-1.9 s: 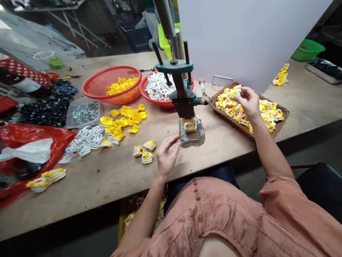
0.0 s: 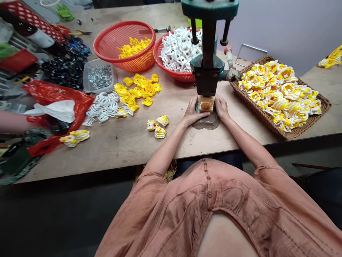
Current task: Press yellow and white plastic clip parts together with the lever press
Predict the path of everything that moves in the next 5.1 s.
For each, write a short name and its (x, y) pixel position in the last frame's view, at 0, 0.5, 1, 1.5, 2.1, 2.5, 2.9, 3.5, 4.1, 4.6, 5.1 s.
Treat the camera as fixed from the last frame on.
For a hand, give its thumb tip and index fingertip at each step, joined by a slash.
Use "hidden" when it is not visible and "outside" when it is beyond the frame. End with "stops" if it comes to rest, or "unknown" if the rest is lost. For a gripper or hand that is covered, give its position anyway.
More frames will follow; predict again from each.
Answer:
press lever with red knob: (230, 61) (230, 61) (232, 83) (236, 117) (231, 113) (241, 7) (222, 60) stops
yellow and white clip: (205, 106) (205, 109) (205, 109) (205, 109) (205, 109) (204, 108) (204, 112) (170, 110) stops
yellow and white clip: hidden hidden hidden hidden hidden hidden hidden (249, 80) (206, 110) (205, 106) (205, 107)
left hand: (210, 115)/(202, 97) (211, 118)/(199, 99) (209, 119)/(193, 97) (211, 120)/(189, 95) (211, 120)/(192, 95) (206, 111)/(200, 105) (202, 115)/(200, 110) (186, 118)/(189, 110) (206, 113)/(202, 108) (202, 108)/(202, 105) (201, 110)/(202, 107)

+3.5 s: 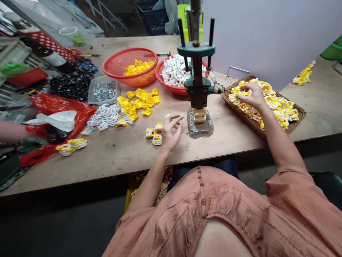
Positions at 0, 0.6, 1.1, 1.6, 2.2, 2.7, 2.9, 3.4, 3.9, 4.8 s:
press lever with red knob: (213, 77) (213, 77) (213, 77) (213, 77) (212, 75) (223, 116) (226, 120) (214, 77) stops
yellow and white clip: (236, 92) (200, 118) (200, 114) (200, 115) (199, 117) (199, 117) (199, 117) (201, 116) (172, 130) (168, 128)
yellow and white clip: hidden hidden hidden hidden hidden hidden hidden hidden (238, 92) (201, 119)
left hand: (183, 125)/(185, 117) (200, 121)/(197, 116) (198, 116)/(197, 114) (197, 118)/(197, 115) (204, 135)/(188, 110) (205, 135)/(188, 109) (204, 133)/(190, 111) (197, 116)/(198, 115) (168, 132)/(171, 124) (200, 123)/(198, 118)
right hand: (234, 96)/(236, 93) (204, 120)/(202, 118) (205, 115)/(201, 113) (203, 115)/(200, 115) (222, 62)/(212, 75) (208, 130)/(217, 131) (212, 117)/(221, 119) (212, 62)/(216, 72) (232, 88)/(237, 92) (206, 122)/(203, 117)

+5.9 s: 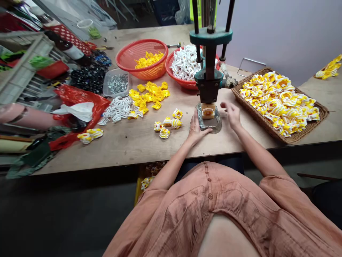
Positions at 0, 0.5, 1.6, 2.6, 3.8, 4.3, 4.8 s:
press lever with red knob: (224, 71) (232, 115) (225, 69) (226, 68) (226, 68) (226, 68) (233, 41)
yellow and white clip: (208, 112) (208, 112) (206, 110) hidden (182, 126) stops
left hand: (212, 127)/(198, 106) (212, 129)/(194, 108) (205, 111)/(205, 108) (190, 125)/(193, 119) (205, 113)/(204, 109) (205, 113)/(204, 109) (211, 130)/(196, 102)
right hand: (225, 97)/(219, 101) (221, 121)/(224, 117) (231, 56)/(231, 67) unknown

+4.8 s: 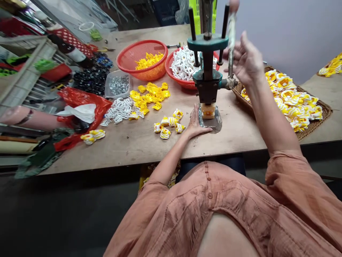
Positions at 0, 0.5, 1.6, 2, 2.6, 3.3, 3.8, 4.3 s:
press lever with red knob: (231, 41) (233, 118) (225, 69) (225, 69) (225, 69) (225, 69) (225, 69) (240, 48)
yellow and white clip: (208, 111) (208, 111) (208, 111) (174, 123) (173, 126) (172, 130) stops
yellow and white clip: hidden hidden hidden hidden (257, 81) (207, 110) stops
left hand: (212, 130)/(196, 103) (213, 131)/(197, 102) (208, 116)/(205, 111) (178, 122)/(177, 115) (186, 117)/(186, 111) (204, 113)/(203, 109) (205, 116)/(204, 109) (212, 130)/(194, 107)
right hand: (243, 30)/(229, 48) (216, 127)/(225, 127) (262, 44)/(257, 53) (241, 80)/(242, 87) (254, 80)/(258, 82) (212, 112)/(212, 111) (213, 113)/(212, 114) (244, 23)/(230, 46)

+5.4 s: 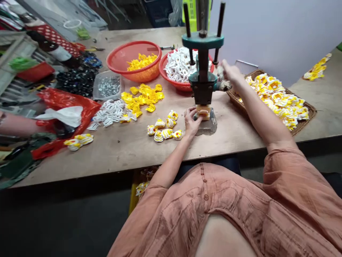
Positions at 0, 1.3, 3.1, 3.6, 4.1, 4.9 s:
press lever with red knob: hidden (220, 73) (227, 117) (240, 111) (231, 92) (222, 74)
yellow and white clip: (203, 113) (178, 124) stops
yellow and white clip: hidden (212, 122) (204, 115) (204, 115) (202, 113) hidden
left hand: (203, 115)/(201, 111) (210, 128)/(209, 120) (212, 131)/(190, 113) (208, 128)/(194, 112) (202, 114)/(201, 110) (188, 122)/(192, 112)

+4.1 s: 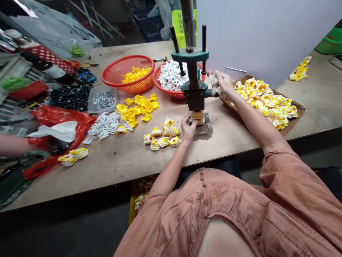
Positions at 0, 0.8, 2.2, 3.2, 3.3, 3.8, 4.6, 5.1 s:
press lever with red knob: (222, 97) (213, 81) (213, 81) (218, 120) (220, 119) (234, 95) (214, 82) (214, 82)
yellow and white clip: (198, 119) hidden (182, 117) stops
yellow and white clip: hidden (232, 89) (199, 118) (199, 120) (199, 120) (199, 120) (198, 126) (196, 139)
left hand: (197, 119)/(196, 116) (183, 128)/(187, 119) (198, 121)/(197, 117) (207, 133)/(186, 115) (207, 133)/(186, 115) (203, 129)/(188, 115) (196, 125)/(197, 122) (202, 145)/(196, 131)

